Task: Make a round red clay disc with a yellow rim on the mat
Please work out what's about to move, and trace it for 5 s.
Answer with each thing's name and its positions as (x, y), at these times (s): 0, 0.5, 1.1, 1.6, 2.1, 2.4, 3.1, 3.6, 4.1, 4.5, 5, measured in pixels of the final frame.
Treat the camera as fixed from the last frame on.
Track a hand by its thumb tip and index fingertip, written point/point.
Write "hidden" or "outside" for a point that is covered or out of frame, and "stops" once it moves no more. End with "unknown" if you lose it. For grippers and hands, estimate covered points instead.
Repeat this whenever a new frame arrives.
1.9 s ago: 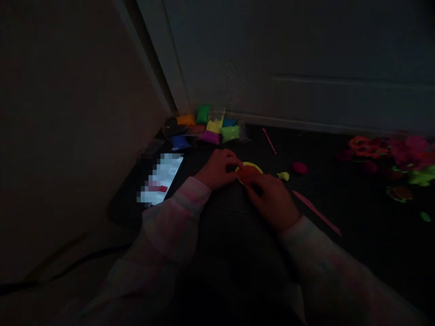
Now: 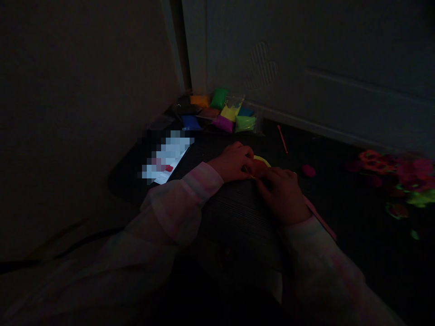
red clay disc with yellow rim: (259, 168) (259, 168) (257, 168) (259, 169) (280, 160) (287, 163) (283, 165) stops
left hand: (251, 177)/(251, 177) (251, 178)/(251, 177) (255, 161)/(246, 155) (257, 166)/(252, 159) (274, 166)/(281, 145) (269, 155)/(272, 150) (268, 158)/(276, 154) (270, 161)/(279, 157) stops
right hand: (258, 180)/(256, 180) (257, 181)/(256, 181) (272, 172)/(270, 167) (282, 166)/(280, 160) (282, 168)/(284, 155) (288, 173)/(289, 162) (283, 174)/(281, 164) (282, 175)/(282, 165) (282, 176)/(281, 166) (283, 174)/(280, 164) (285, 173)/(283, 165)

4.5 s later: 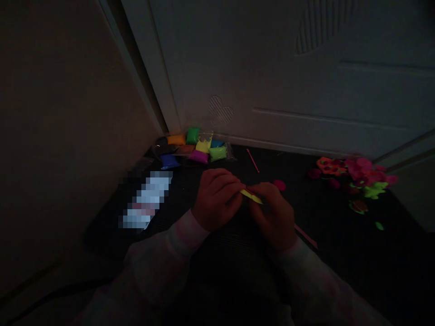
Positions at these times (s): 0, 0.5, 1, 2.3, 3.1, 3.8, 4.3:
red clay disc with yellow rim: (250, 195) (251, 193) (252, 193) (256, 192) (256, 187) (248, 188) (231, 170)
left hand: (239, 192)/(246, 188) (240, 191)/(244, 187) (240, 191)/(241, 188) (239, 188)/(240, 187) (248, 197)/(247, 183) (243, 190)/(241, 182) (229, 176)/(225, 170)
right hand: (253, 199)/(246, 191) (254, 198)/(249, 191) (254, 199)/(251, 192) (258, 197)/(256, 190) (258, 184)/(262, 178) (251, 186)/(248, 181) (253, 185)/(257, 175)

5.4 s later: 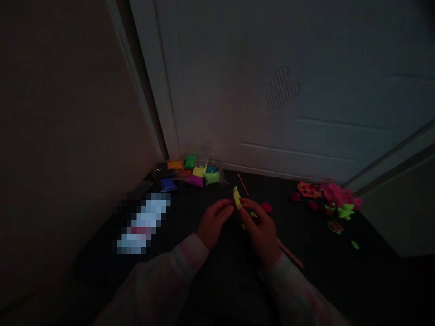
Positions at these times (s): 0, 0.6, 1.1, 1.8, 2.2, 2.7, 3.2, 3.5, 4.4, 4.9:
red clay disc with yellow rim: (237, 198) (234, 199) (235, 200) (237, 199) (236, 201) (234, 201) (232, 200) (228, 203) (228, 207) (228, 207)
left hand: (234, 208)/(237, 204) (234, 205)/(234, 203) (233, 203)/(234, 202) (238, 212)/(236, 203) (238, 211)/(235, 206) (232, 210)/(232, 205) (222, 196)/(228, 198) (219, 192)/(221, 196) (221, 220)/(225, 209) (222, 217)/(225, 214)
right hand: (241, 211)/(240, 206) (239, 214)/(239, 213) (239, 214)/(239, 212) (241, 214)/(241, 212) (240, 215)/(240, 211) (237, 215)/(237, 207) (233, 214)/(230, 207) (230, 215)/(227, 209) (234, 218)/(232, 215) (229, 218)/(227, 217)

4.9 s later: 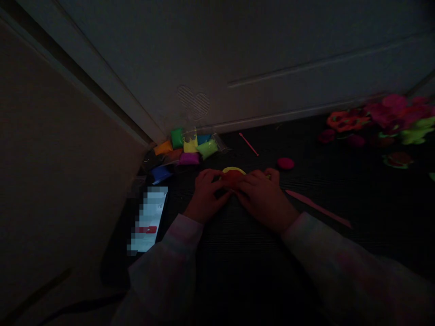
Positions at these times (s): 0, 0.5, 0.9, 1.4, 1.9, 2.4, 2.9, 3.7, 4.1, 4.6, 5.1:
small yellow clay scrap: hidden hidden hidden hidden hidden hidden (257, 195) (257, 195) (257, 195) (257, 195) (259, 216)
left hand: (229, 192)/(231, 187) (227, 191)/(228, 185) (225, 189)/(228, 187) (223, 186)/(226, 187) (220, 178)/(220, 170) (225, 173)/(224, 174) (229, 174)/(228, 169) (237, 177)/(235, 171) (237, 177)/(235, 169) (231, 178)/(224, 154) (220, 179)/(222, 168)
right hand: (236, 191)/(233, 190) (237, 191)/(235, 189) (238, 191)/(236, 189) (238, 192)/(236, 190) (239, 192)/(234, 184) (239, 192)/(235, 185) (253, 172)/(249, 161) (250, 175)/(248, 172) (251, 175)/(251, 171) (263, 173)/(258, 169) (260, 211)/(262, 211)

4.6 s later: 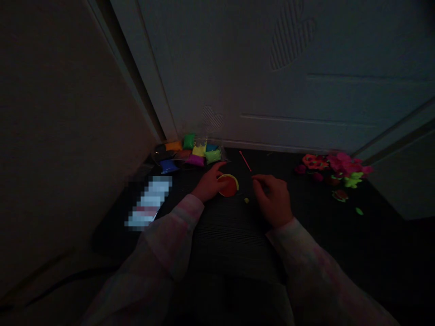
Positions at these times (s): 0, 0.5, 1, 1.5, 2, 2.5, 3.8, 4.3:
red clay disc with yellow rim: (228, 186) (227, 184) (227, 184) (229, 182) (241, 186) stops
small yellow clay scrap: (246, 200) (246, 213) (236, 230) stops
left hand: (228, 183)/(227, 164) (221, 182)/(224, 173) (227, 184)/(216, 170) (226, 184)/(220, 163) (235, 188)/(239, 174) (231, 184)/(233, 182) (235, 187)/(238, 182) (236, 188)/(239, 185)
right hand: (255, 183)/(251, 180) (246, 212)/(248, 213) (241, 215)/(245, 215) (240, 185)/(237, 181) (243, 189)/(241, 184) (243, 189)/(242, 184) (244, 191)/(240, 186) (242, 192)/(239, 187)

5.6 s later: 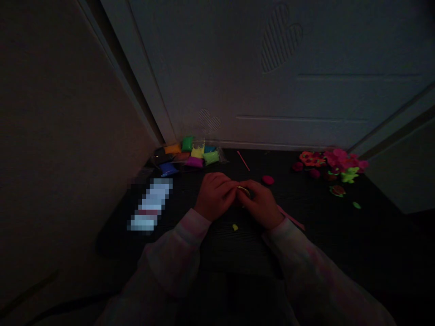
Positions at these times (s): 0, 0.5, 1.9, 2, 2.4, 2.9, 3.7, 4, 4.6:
left hand: (235, 189)/(238, 185) (237, 190)/(239, 188) (236, 189)/(237, 184) (236, 188)/(236, 185) (236, 187)/(234, 182) (234, 186)/(233, 183) (231, 183)/(231, 184) (232, 184)/(230, 178) (232, 184)/(232, 180)
right hand: (238, 192)/(234, 190) (239, 193)/(235, 191) (239, 192)/(235, 189) (239, 192)/(236, 190) (241, 190)/(237, 187) (240, 189)/(238, 186) (244, 189)/(240, 184) stops

